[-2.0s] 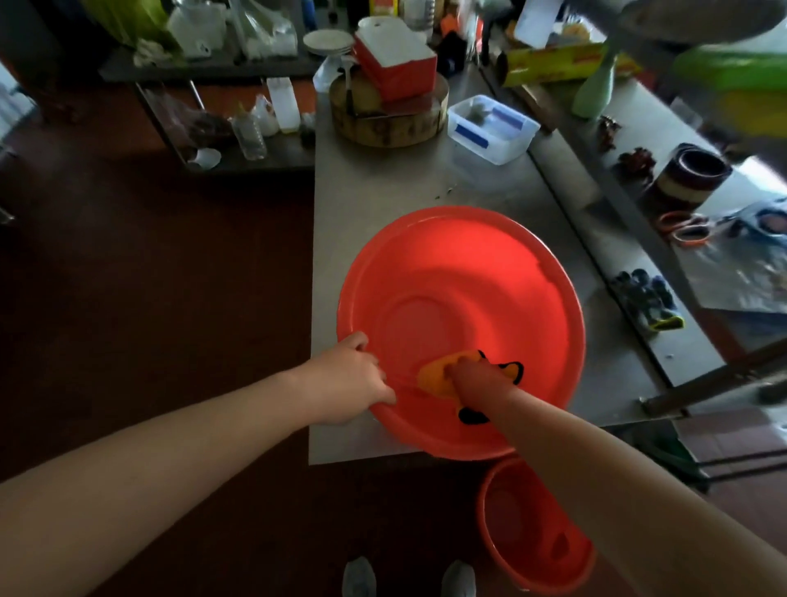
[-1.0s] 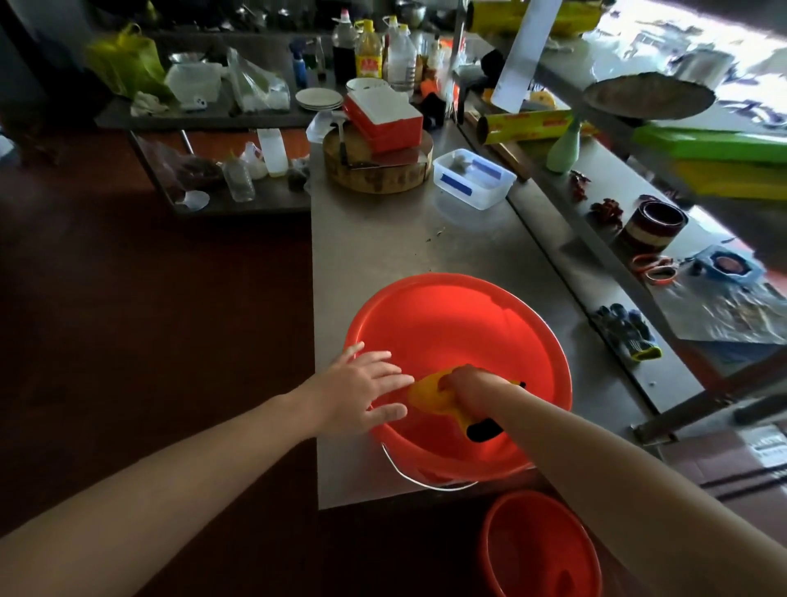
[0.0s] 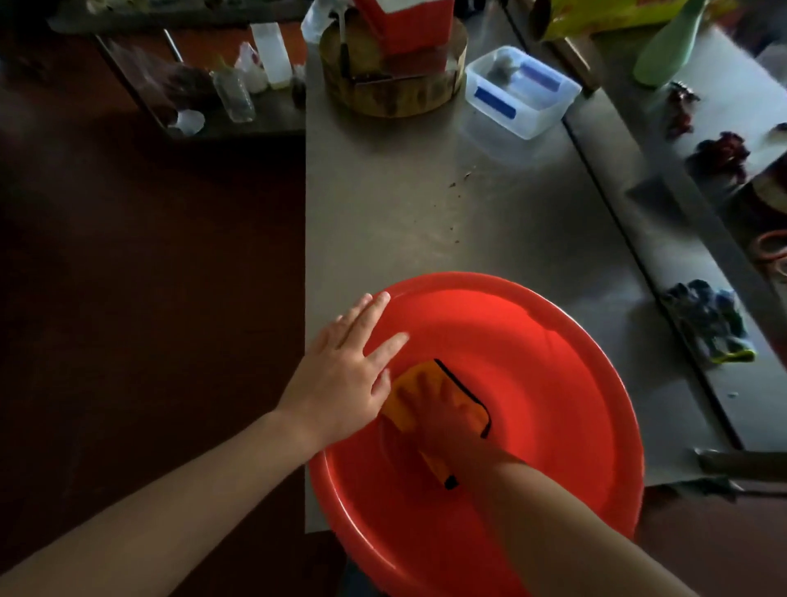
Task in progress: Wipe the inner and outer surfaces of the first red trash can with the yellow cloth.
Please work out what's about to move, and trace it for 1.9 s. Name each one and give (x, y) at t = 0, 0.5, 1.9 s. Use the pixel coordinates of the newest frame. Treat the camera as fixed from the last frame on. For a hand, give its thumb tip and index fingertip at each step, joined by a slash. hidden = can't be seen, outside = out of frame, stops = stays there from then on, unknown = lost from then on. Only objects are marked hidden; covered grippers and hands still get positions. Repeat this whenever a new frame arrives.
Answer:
yellow cloth with black trim: (434, 411) (450, 411) (445, 441)
left hand: (384, 369)/(402, 330) (365, 385)/(388, 359) (370, 373)/(381, 311)
right hand: (407, 426)/(405, 387) (426, 414)/(422, 380) (431, 438)/(434, 403)

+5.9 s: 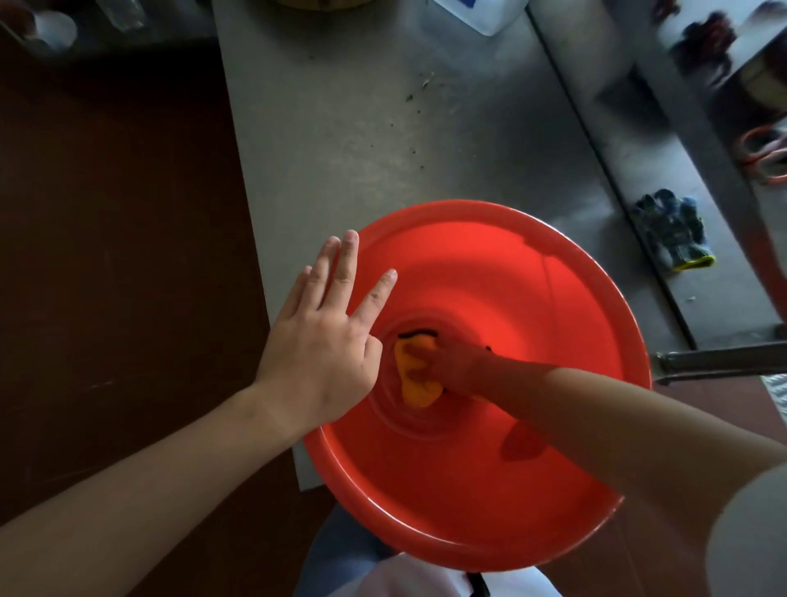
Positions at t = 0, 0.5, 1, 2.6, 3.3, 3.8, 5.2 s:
red plastic bucket with wire handle: (475, 384) (474, 388) (469, 391) (479, 390) (475, 393) (486, 428) (501, 564)
yellow cloth with black trim: (424, 367) (436, 344) (445, 403) hidden (446, 361) (487, 352) (671, 554)
left hand: (363, 328)/(385, 262) (366, 331)/(387, 269) (369, 333)/(388, 272) (371, 332)/(374, 306) (371, 328)/(381, 300) (437, 424)/(452, 362) (495, 498)/(512, 441)
right hand: (423, 376)/(408, 362) (427, 347)/(424, 325) (439, 416)/(439, 413) unknown

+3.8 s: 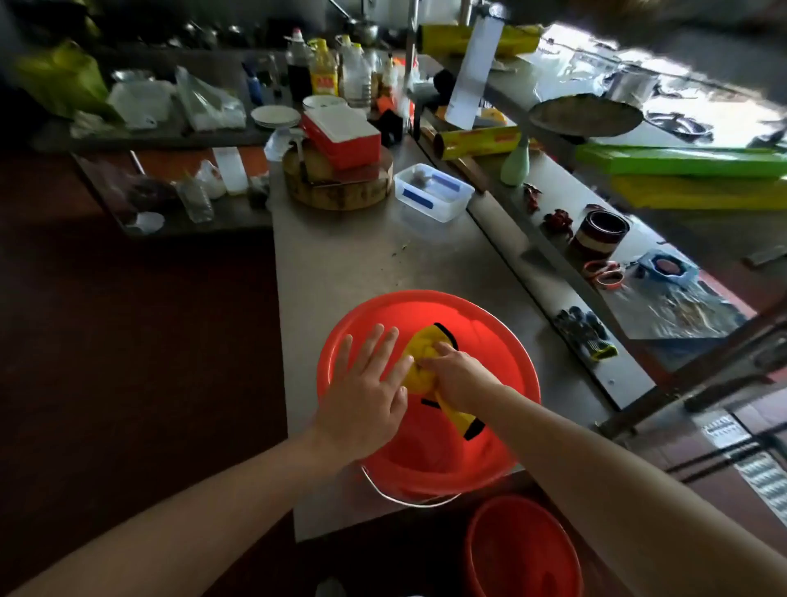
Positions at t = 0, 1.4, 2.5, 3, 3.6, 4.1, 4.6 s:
red plastic bucket with wire handle: (429, 394) (441, 472) (399, 455) (404, 486) (415, 499) (411, 499) (404, 495)
yellow cloth with black trim: (437, 373) (521, 429) (444, 418) (431, 432) (490, 462) (455, 452) (423, 430)
left hand: (400, 389)/(408, 357) (426, 400)/(436, 379) (364, 385)/(361, 333) (382, 442)/(347, 362) (396, 445)/(370, 366) (380, 378)/(373, 370) (340, 356)/(336, 326)
right hand: (431, 389)/(414, 363) (524, 469)/(508, 424) (455, 440)/(435, 404) (435, 444)/(419, 410) (502, 492)/(486, 450) (460, 484)/(447, 442) (420, 450)/(410, 416)

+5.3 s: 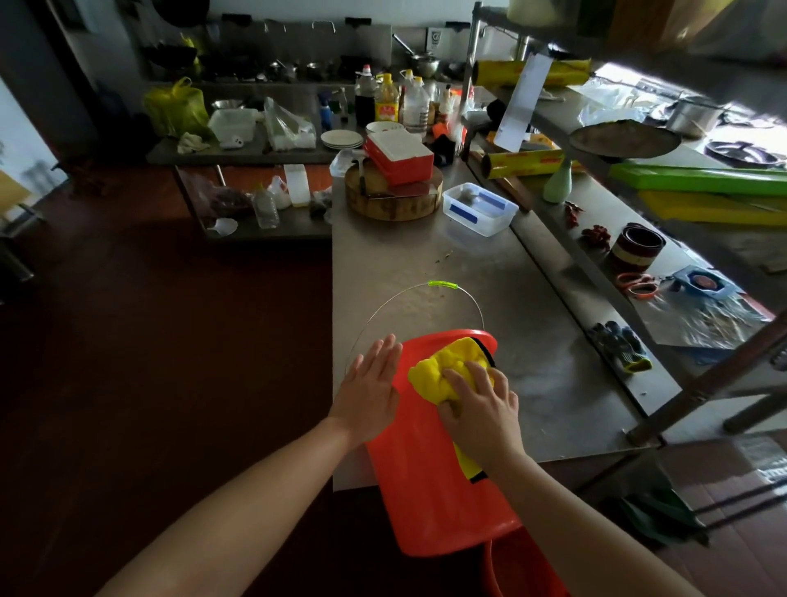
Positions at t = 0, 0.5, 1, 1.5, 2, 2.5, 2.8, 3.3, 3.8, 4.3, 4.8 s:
red plastic bucket with wire handle: (435, 443) (434, 444) (434, 446) (431, 444) (429, 445) (419, 449) (421, 448) (425, 444) (430, 444) stops
yellow cloth with black trim: (456, 388) (442, 390) (450, 393) (445, 390) (467, 403) (441, 406) (444, 401) (420, 412) (478, 412) (419, 424) (491, 437)
left hand: (392, 384)/(393, 342) (380, 377)/(386, 338) (406, 355)/(411, 336) (399, 364)/(398, 338) (374, 348)/(387, 337) (355, 381)/(351, 355) (349, 378)/(359, 344) (357, 366)/(368, 339) (354, 368)/(372, 335) (353, 370)/(374, 335) (354, 372)/(382, 334)
right hand: (441, 403)/(444, 374) (413, 402)/(416, 363) (426, 401)/(429, 363) (421, 394)/(423, 359) (454, 374)/(460, 349) (414, 422)/(415, 379) (425, 414)/(428, 372) (390, 432)/(380, 391) (469, 373)/(478, 354) (390, 446)/(376, 407) (474, 421)/(486, 391)

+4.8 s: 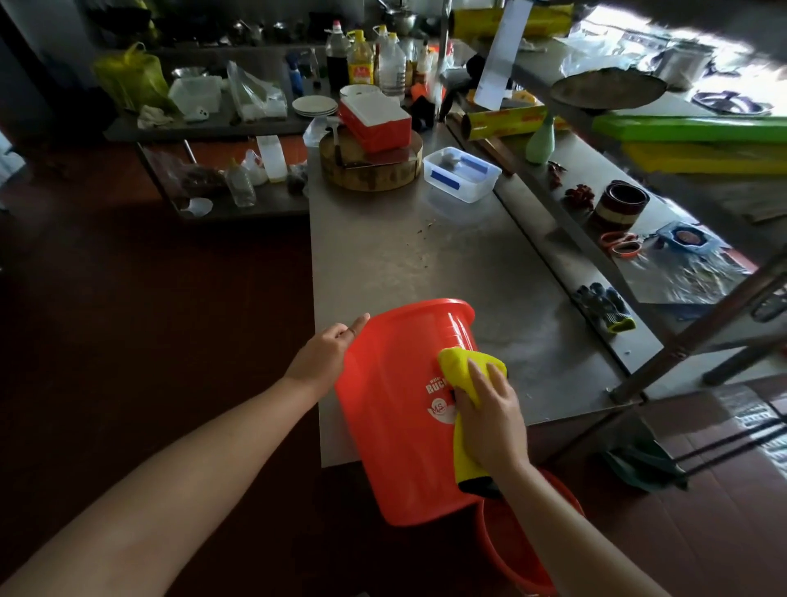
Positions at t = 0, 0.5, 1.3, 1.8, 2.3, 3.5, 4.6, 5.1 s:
red plastic bucket with wire handle: (414, 412) (422, 407) (424, 403) (422, 402) (419, 399) (401, 398) (379, 408) (375, 415)
yellow cloth with black trim: (473, 406) (458, 422) (435, 469) (412, 370) (441, 458) (416, 393) (391, 436) (392, 423)
left hand: (332, 349)/(359, 309) (339, 345)/(361, 308) (341, 341)/(360, 305) (344, 337)/(356, 304) (339, 337)/(352, 308) (326, 348)/(322, 338) (398, 310)/(407, 292) (368, 314)/(386, 304)
right hand: (456, 392)/(467, 361) (437, 436)/(433, 397) (419, 518)/(394, 480) (398, 397)/(375, 369) (436, 505)/(406, 479) (412, 422)/(387, 389) (380, 476)/(356, 435) (378, 456)/(361, 411)

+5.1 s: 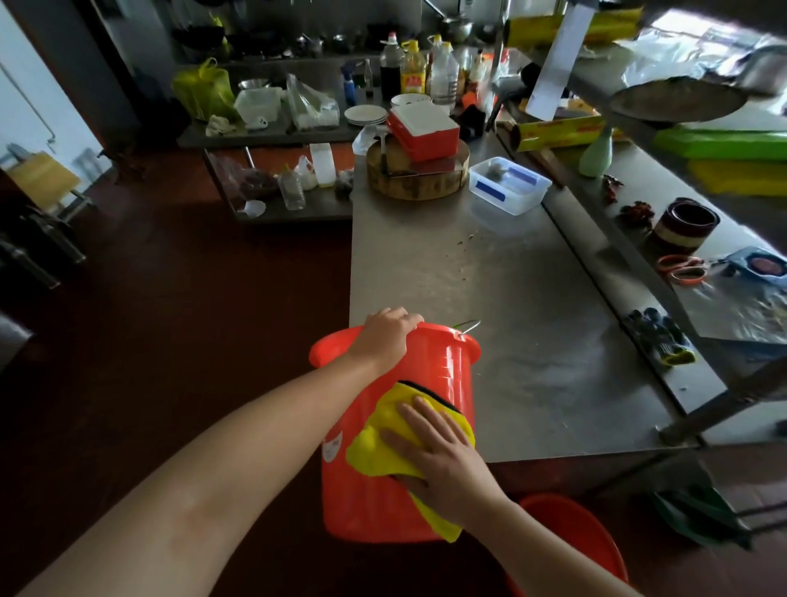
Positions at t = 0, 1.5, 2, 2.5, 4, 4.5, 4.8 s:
red plastic bucket with wire handle: (397, 431) (419, 436) (414, 437) (416, 438) (415, 435) (413, 435) (406, 435)
yellow cloth with black trim: (412, 443) (433, 414) (443, 421) (433, 442) (469, 501) (457, 499) (421, 470)
left hand: (398, 328)/(417, 319) (364, 336)/(407, 317) (360, 340)/(402, 319) (356, 340)/(397, 318) (356, 343)/(396, 319) (351, 343)/(392, 317) (340, 349)/(381, 322)
right hand: (396, 474)/(382, 428) (404, 429)/(408, 385) (425, 432)/(432, 392) (404, 461)/(407, 416) (454, 526)/(457, 476) (446, 538)/(431, 490) (418, 508)/(385, 470)

